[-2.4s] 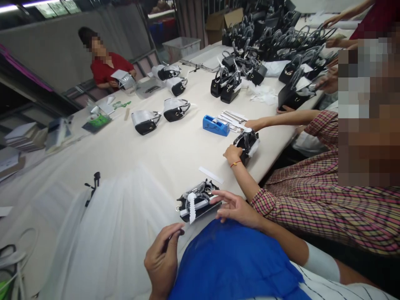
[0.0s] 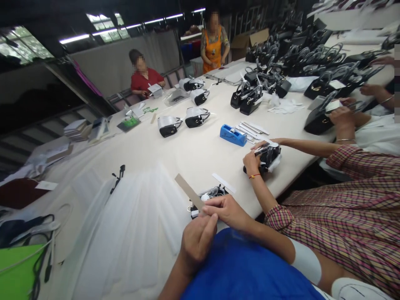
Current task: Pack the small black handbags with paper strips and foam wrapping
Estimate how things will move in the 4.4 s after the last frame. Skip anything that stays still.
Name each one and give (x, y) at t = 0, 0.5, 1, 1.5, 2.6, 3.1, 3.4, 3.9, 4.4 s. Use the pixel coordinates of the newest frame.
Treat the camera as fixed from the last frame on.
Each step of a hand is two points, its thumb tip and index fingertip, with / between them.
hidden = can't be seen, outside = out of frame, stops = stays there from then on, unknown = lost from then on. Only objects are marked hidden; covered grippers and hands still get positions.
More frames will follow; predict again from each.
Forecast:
small black handbag with white tie: (206, 200) (206, 200) (220, 197) (213, 196) (189, 200) (185, 201) (172, 199) (166, 199) (169, 193)
white paper strip with brown back: (191, 193) (237, 200) hidden hidden (197, 191) hidden hidden hidden hidden
left hand: (198, 228)/(203, 217) (170, 210)/(166, 204) (183, 199)/(181, 187) (175, 201)/(180, 193) (175, 203)/(180, 200) (174, 199)/(179, 199) (175, 205)/(180, 201) (174, 208)/(181, 207) (177, 204)/(182, 206)
right hand: (188, 207)/(184, 212) (234, 196)/(230, 200) (212, 193)/(209, 196) (207, 195)/(207, 198) (203, 195)/(201, 197) (203, 188)/(198, 192) (178, 197)/(182, 192) (184, 204)/(183, 200) (181, 199)/(184, 198)

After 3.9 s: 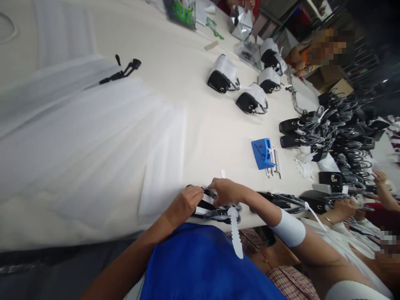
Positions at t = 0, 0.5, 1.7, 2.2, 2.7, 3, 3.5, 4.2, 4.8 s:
small black handbag with white tie: (214, 208) (218, 200) (254, 229) (262, 244) (273, 252) (278, 250) (285, 261) (286, 271) (287, 272)
left hand: (187, 198)/(191, 200) (187, 193)/(190, 197) (190, 192)/(189, 195) (200, 193)/(199, 183) (204, 199)/(206, 199) (206, 200)/(211, 198) (207, 205)/(214, 202) (208, 209)/(212, 205) (201, 202)/(209, 195)
right hand: (201, 204)/(196, 194) (199, 195)/(199, 193) (198, 188)/(198, 188) (223, 195)/(220, 186) (222, 203)/(218, 200) (224, 206)/(221, 200) (224, 211)/(222, 199) (222, 209)/(223, 207) (224, 216)/(222, 205)

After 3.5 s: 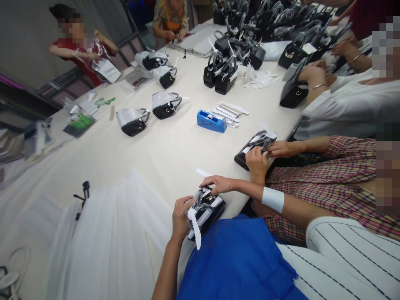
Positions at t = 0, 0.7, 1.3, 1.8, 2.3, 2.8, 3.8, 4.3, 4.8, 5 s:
left hand: (179, 208)/(183, 200) (179, 212)/(182, 205) (173, 212)/(174, 201) (176, 213)/(179, 202) (179, 216)/(183, 207) (180, 217)/(185, 209) (183, 214)/(187, 213) unknown
right hand: (197, 195)/(187, 192) (196, 196)/(194, 194) (193, 204)/(190, 195) (191, 198)/(190, 196) (193, 197)/(189, 193) (195, 199)/(189, 192) (196, 195)/(190, 195) stops

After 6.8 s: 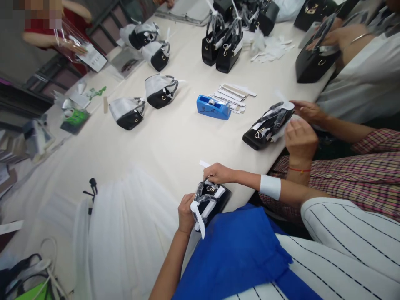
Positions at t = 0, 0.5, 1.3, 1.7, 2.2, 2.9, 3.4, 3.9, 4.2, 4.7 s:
right hand: (194, 179)/(191, 184) (191, 191)/(188, 185) (197, 191)/(189, 189) (198, 184)/(193, 188) (194, 182)/(190, 184) stops

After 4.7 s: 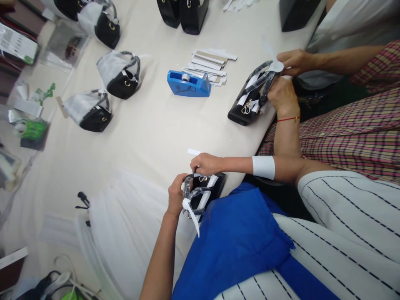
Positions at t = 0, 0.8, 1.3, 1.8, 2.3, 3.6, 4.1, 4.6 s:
small black handbag with white tie: (204, 194) (207, 193) (207, 194) (200, 191) (200, 193) (180, 192) (193, 188) (198, 186)
white paper strip with brown back: hidden hidden hidden hidden (191, 188) (174, 188) (185, 182) (190, 182)
left hand: (176, 183)/(176, 177) (184, 185)/(185, 182) (180, 186)/(181, 180) (171, 216)/(169, 208) (174, 215)/(176, 210) (168, 206)/(165, 202) (167, 204)/(169, 201) (167, 203)/(169, 200)
right hand: (183, 170)/(180, 175) (188, 177)/(186, 178) (187, 175)/(185, 178) (185, 173)/(182, 177) (193, 177)/(189, 184) (142, 153)/(138, 164) unknown

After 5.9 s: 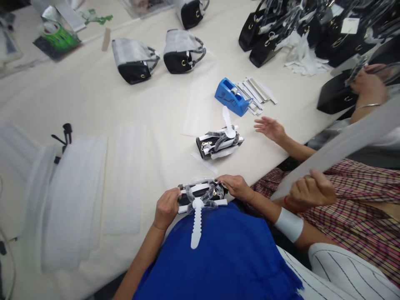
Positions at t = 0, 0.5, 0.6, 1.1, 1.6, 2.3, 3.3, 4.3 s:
small black handbag with white tie: (202, 197) (208, 202) (207, 203) (208, 207) (207, 204) (206, 204) (204, 199) (207, 202)
left hand: (163, 196)/(168, 192) (181, 194)/(188, 190) (182, 193)/(188, 190) (182, 188)/(184, 189) (182, 189)/(184, 189) (182, 189)/(183, 188) (179, 185)/(182, 183) (180, 187)/(181, 190)
right hand: (208, 183)/(201, 182) (205, 200)/(197, 181) (203, 200)/(197, 182) (198, 185)/(194, 180) (198, 182)/(192, 178) (197, 182)/(199, 177) (195, 180)/(196, 178) (204, 182)/(199, 180)

